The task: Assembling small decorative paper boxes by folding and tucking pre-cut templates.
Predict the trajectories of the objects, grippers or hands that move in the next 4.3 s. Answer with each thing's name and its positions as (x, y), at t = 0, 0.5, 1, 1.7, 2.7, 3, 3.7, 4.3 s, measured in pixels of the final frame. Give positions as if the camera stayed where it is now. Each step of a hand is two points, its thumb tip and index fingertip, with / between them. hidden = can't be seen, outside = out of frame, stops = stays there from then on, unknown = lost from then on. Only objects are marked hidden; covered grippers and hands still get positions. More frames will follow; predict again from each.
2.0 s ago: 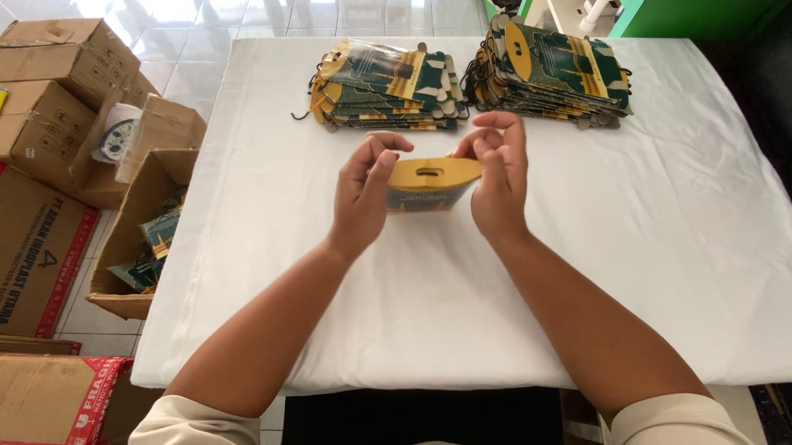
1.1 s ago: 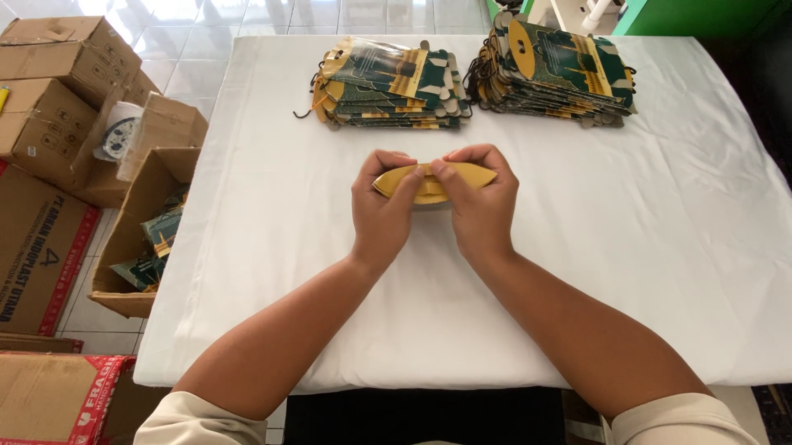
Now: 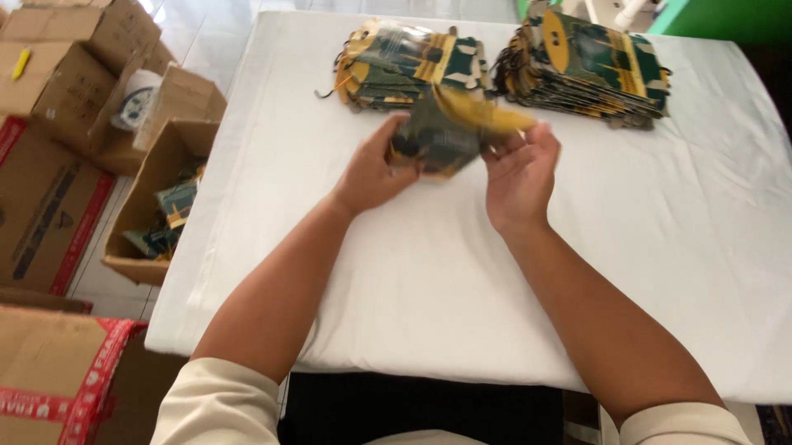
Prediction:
green and gold paper gift box: (450, 131) (248, 24) (205, 195) stops
green and gold paper gift box: (411, 52) (411, 52) (411, 52) (411, 52) (415, 23) (424, 41) (458, 111) (471, 129)
left hand: (426, 165)/(411, 111) (273, 48)/(245, 43) (282, 37)/(268, 47) (447, 155)/(450, 147) (431, 166)/(430, 140) (429, 130)/(408, 104) (422, 119)/(414, 113) (442, 151)/(426, 135)
right hand: (543, 127)/(514, 124) (625, 172)/(562, 162) (635, 186)/(563, 190) (455, 135)/(458, 163) (475, 14)/(470, 30) unknown

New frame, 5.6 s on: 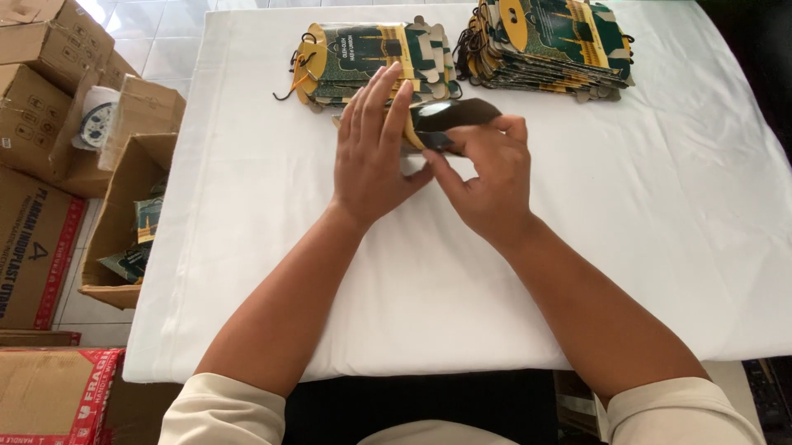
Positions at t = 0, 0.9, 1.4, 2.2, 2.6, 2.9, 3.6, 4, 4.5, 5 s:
green and gold paper gift box: (421, 126) (414, 118) (440, 119) (426, 132) (425, 136) (422, 134) (407, 126) (420, 123) stops
left hand: (440, 140)/(410, 87) (436, 134)/(405, 86) (446, 153)/(419, 95) (383, 128)/(400, 115) (391, 131)/(403, 125) (392, 131)/(401, 124) (388, 121)/(399, 101) (427, 158)/(426, 113) (426, 150)/(425, 116) (410, 147)/(417, 130)
right hand: (429, 147)/(441, 139) (422, 158)/(455, 121) (461, 116)/(460, 88) (449, 125)/(440, 116) (437, 140)/(429, 127) (439, 131)/(433, 126) (435, 150)/(425, 125) (436, 154)/(455, 101) (442, 135)/(443, 110) (442, 134)/(442, 124)

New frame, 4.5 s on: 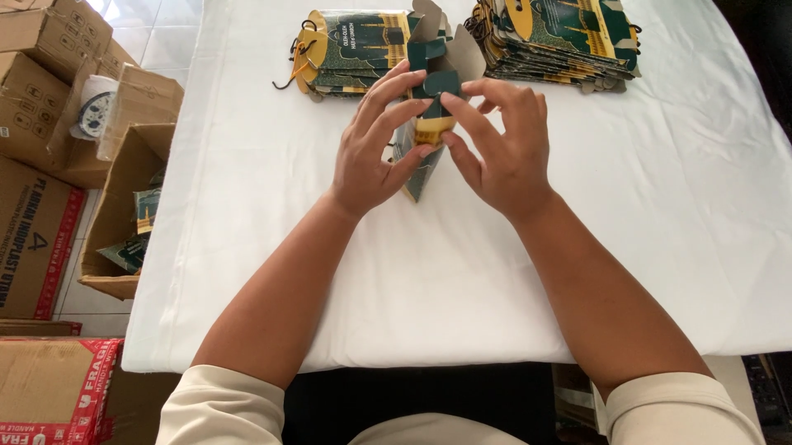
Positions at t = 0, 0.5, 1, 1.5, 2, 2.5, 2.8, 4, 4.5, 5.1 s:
green and gold paper gift box: (429, 114) (429, 115) (431, 113) (426, 106) (438, 98) (429, 100) (421, 107) (419, 111) (416, 95) (441, 118)
left hand: (429, 141)/(429, 105) (413, 137)/(419, 120) (415, 139)/(423, 122) (413, 141)/(401, 94) (394, 115)/(389, 77) (438, 148)/(440, 128) (441, 159)/(443, 125) (438, 158)/(411, 141) (413, 134)/(384, 114) (414, 140)/(408, 121)
right hand: (445, 126)/(447, 99) (446, 125)/(446, 114) (436, 133)/(431, 118) (418, 163)/(445, 118) (478, 101)/(479, 86) (448, 134)/(438, 113) (444, 146)/(437, 134) (442, 140)/(420, 139) (460, 179)/(442, 109) (442, 130)/(443, 116)

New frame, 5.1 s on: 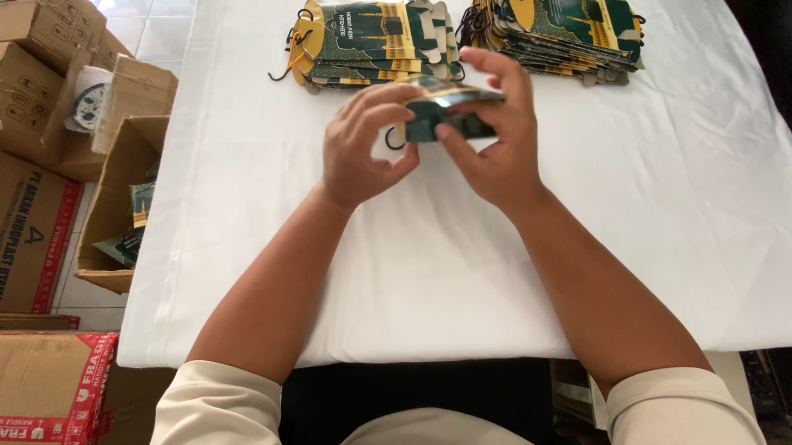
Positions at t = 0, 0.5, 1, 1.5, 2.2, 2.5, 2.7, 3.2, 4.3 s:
green and gold paper gift box: (439, 111) (437, 119) (439, 118) (440, 117) (429, 105) (426, 112) (423, 117) (422, 123) (409, 107)
left hand: (412, 134)/(406, 114) (430, 148)/(389, 145) (429, 148)/(397, 141) (428, 146)/(396, 143) (405, 125)/(380, 106) (429, 128)/(427, 92) (427, 135)/(430, 107) (430, 139)/(435, 122) (418, 116)/(416, 115)
right hand: (441, 123)/(442, 109) (443, 114)/(443, 115) (442, 128)/(450, 124) (442, 129)/(453, 135) (473, 112)/(445, 79) (445, 124)/(436, 90) (441, 128)/(437, 104) (437, 124)/(440, 118) (430, 130)/(432, 108)

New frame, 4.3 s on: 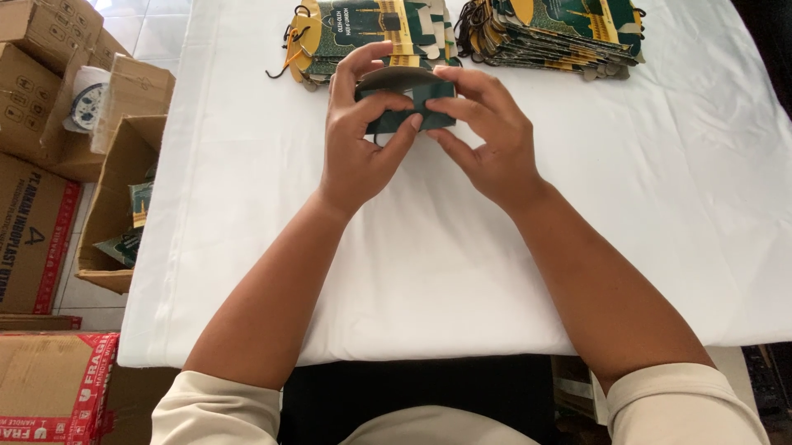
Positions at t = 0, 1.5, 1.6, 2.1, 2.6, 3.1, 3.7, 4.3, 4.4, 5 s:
green and gold paper gift box: (407, 103) (431, 89) (425, 93) (443, 131) (440, 132) (440, 126) (442, 129) (424, 101) (418, 107) (427, 121)
left hand: (416, 112)/(414, 110) (439, 167)/(417, 85) (446, 163)/(419, 91) (446, 179)/(433, 134) (442, 175)/(425, 137) (437, 168)/(411, 128) (442, 171)/(420, 132) (424, 141)/(365, 54) (412, 128)/(387, 70) (423, 161)/(404, 105)
right hand: (428, 126)/(431, 103) (426, 141)/(449, 87) (439, 144)/(443, 94) (473, 114)/(474, 84) (470, 104)/(454, 94) (452, 107)/(466, 92) (451, 112)/(460, 81) (442, 125)/(455, 67) (441, 129)/(447, 77) (439, 144)/(449, 95)

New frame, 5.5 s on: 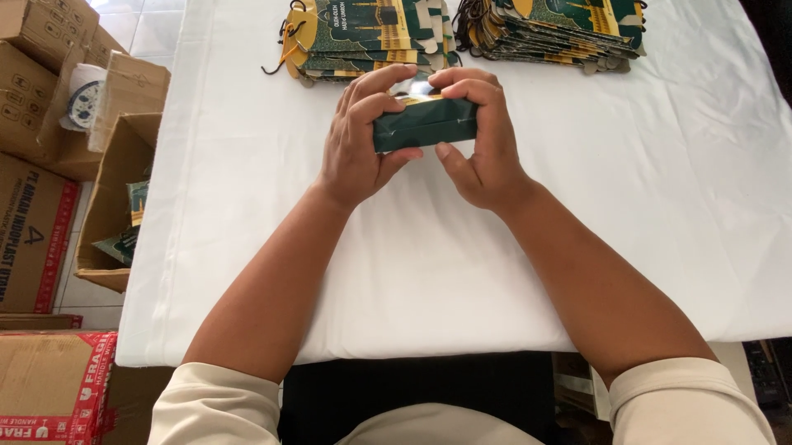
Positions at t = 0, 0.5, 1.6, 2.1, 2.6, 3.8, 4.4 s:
green and gold paper gift box: (423, 119) (386, 67) (412, 109) (411, 109) (409, 101) (409, 110) (415, 111)
left hand: (418, 155)/(398, 106) (382, 95)/(351, 54) (434, 134)/(373, 51) (428, 140)/(384, 67) (425, 132)/(375, 57) (425, 137)/(377, 78) (398, 105)/(402, 96)
right hand: (438, 140)/(447, 95) (460, 110)/(469, 111) (458, 117)/(449, 62) (461, 151)/(436, 106) (498, 83)/(492, 90) (440, 107)/(433, 73) (444, 105)/(435, 76)

